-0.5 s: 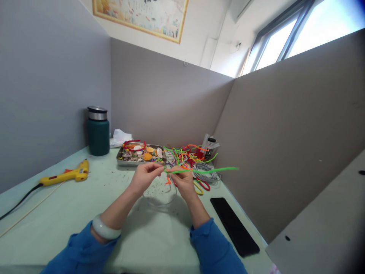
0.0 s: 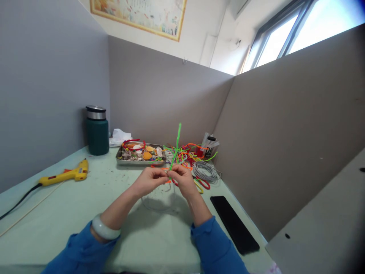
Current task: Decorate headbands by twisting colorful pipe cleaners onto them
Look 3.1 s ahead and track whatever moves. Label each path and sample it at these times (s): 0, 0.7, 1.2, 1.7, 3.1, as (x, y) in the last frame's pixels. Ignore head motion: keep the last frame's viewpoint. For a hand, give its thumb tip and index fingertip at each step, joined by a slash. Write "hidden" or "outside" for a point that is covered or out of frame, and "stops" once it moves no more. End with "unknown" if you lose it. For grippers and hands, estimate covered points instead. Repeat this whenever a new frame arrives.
green pipe cleaner: (177, 146) (170, 149) (190, 178) (164, 215) hidden
thin grey-white headband: (159, 201) (158, 191) (164, 195) (157, 198) (157, 198)
steel and black bottle lid: (96, 108) (96, 108) (96, 108) (96, 108) (133, 177)
left hand: (170, 179)/(169, 182) (168, 172)/(166, 175) (169, 195)/(169, 197) (149, 162)/(150, 163) (130, 183)/(135, 170)
right hand: (168, 173)/(170, 174) (178, 164)/(174, 168) (184, 161)/(181, 167) (164, 165)/(162, 167) (155, 147)/(151, 145)

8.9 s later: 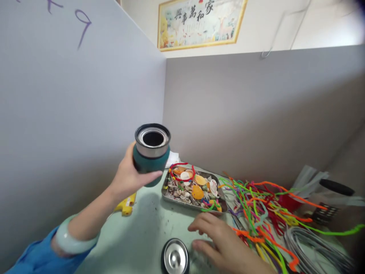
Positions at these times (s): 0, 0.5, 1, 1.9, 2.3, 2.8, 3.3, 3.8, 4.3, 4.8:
green pipe cleaner: hidden hidden hidden outside outside outside (238, 272) outside outside outside
thin grey-white headband: (206, 250) (206, 250) (206, 250) (206, 250) (206, 250) outside hidden hidden hidden hidden
teal insulated bottle: (152, 156) (148, 161) (146, 161) stops
steel and black bottle lid: (175, 257) (169, 260) (155, 132) (146, 137) stops
left hand: (159, 171)/(143, 143) (155, 160)/(141, 148) (154, 160)/(141, 148) unknown
right hand: (195, 243)/(190, 234) (172, 266)/(165, 250) (153, 130)/(162, 127) (193, 183)/(191, 173) (246, 254)/(244, 260) outside outside outside outside outside

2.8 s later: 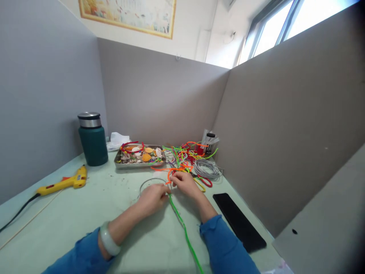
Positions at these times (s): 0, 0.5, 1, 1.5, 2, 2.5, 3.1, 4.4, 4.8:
green pipe cleaner: (184, 228) (171, 187) (196, 192) (195, 195) (196, 191) (195, 191) (188, 204) (125, 194) (119, 170)
thin grey-white headband: (154, 188) hidden hidden hidden hidden hidden (156, 189) (156, 197) (157, 199)
left hand: (166, 196)/(171, 195) (160, 176)/(162, 175) (160, 176)/(162, 174) (161, 176)/(163, 176) (161, 175)/(162, 175) (161, 176)/(162, 178) (162, 177)/(164, 179) (160, 176)/(159, 175) (160, 177)/(160, 176)
right hand: (173, 178)/(173, 185) (164, 181)/(163, 173) (164, 180)/(161, 177) stops

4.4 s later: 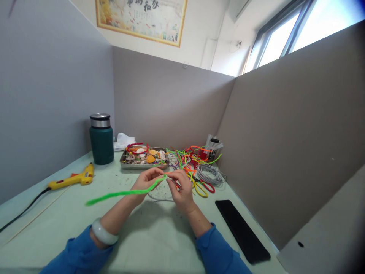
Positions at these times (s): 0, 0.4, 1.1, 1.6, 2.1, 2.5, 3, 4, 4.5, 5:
green pipe cleaner: (128, 193) (124, 169) (124, 178) (126, 183) (134, 167) (141, 163) (143, 155) (145, 150) (153, 152) (157, 149)
thin grey-white headband: (161, 196) (161, 198) (160, 197) (162, 194) (162, 194) (163, 192) (165, 188) (162, 194) (161, 196) (164, 190)
left hand: (165, 176)/(163, 176) (164, 178)/(164, 177) (166, 180)/(166, 180) (165, 180)/(168, 178) (165, 180)/(166, 180) (165, 181)/(164, 184) (166, 181)/(166, 181) (166, 176)/(166, 179) (167, 176)/(162, 184) (164, 179)/(165, 181)

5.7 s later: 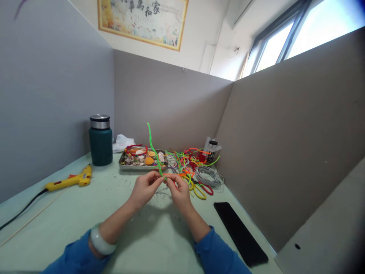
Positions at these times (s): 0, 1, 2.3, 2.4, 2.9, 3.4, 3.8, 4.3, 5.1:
green pipe cleaner: (154, 151) (141, 153) (135, 159) (134, 159) (133, 161) (131, 163) (142, 162) (160, 172) (179, 169)
thin grey-white headband: (163, 193) (162, 193) (162, 192) (162, 192) (162, 192) (162, 192) (160, 196) (163, 210) (166, 205)
left hand: (164, 179)/(163, 181) (164, 179)/(166, 176) (164, 180)/(165, 178) (164, 180)/(165, 178) (165, 180)/(165, 179) (165, 180)/(165, 179) (161, 176)/(161, 176) (167, 189)/(163, 195) (169, 183)/(169, 178)
right hand: (169, 180)/(164, 179) (169, 180)/(167, 180) (168, 180)/(166, 181) (168, 180)/(166, 181) (169, 180)/(166, 182) (168, 180)/(167, 181) (177, 174)/(169, 175) (167, 180)/(159, 181) (171, 174)/(169, 176)

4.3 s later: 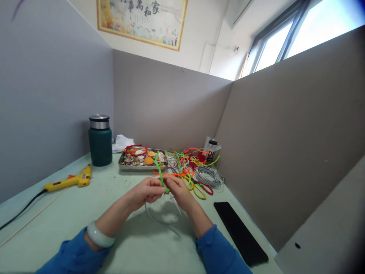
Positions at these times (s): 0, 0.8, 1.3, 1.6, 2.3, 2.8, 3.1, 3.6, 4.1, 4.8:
green pipe cleaner: (160, 172) (179, 169) (196, 182) (198, 183) (199, 182) (166, 152) (172, 155) (175, 163) (179, 175) (193, 179)
thin grey-white headband: (163, 210) (166, 205) (165, 204) (163, 205) (162, 207) (159, 208) (159, 209) (162, 207) (163, 202) (165, 206)
left hand: (167, 189)/(163, 195) (169, 182)/(169, 178) (163, 174)/(163, 177) (164, 174)/(163, 179) (165, 179)/(166, 181) (170, 183)/(168, 190) (169, 187)/(170, 192) (170, 187)/(170, 191) (168, 180)/(167, 180) (165, 177)/(165, 179)
right hand: (167, 180)/(159, 181) (171, 174)/(169, 176) (168, 179)/(168, 179) (168, 180)/(167, 180) (170, 181)/(167, 180) (167, 181)/(170, 184) (168, 181)/(170, 184) (170, 180)/(173, 184) (170, 178)/(171, 182) (167, 180)/(169, 182)

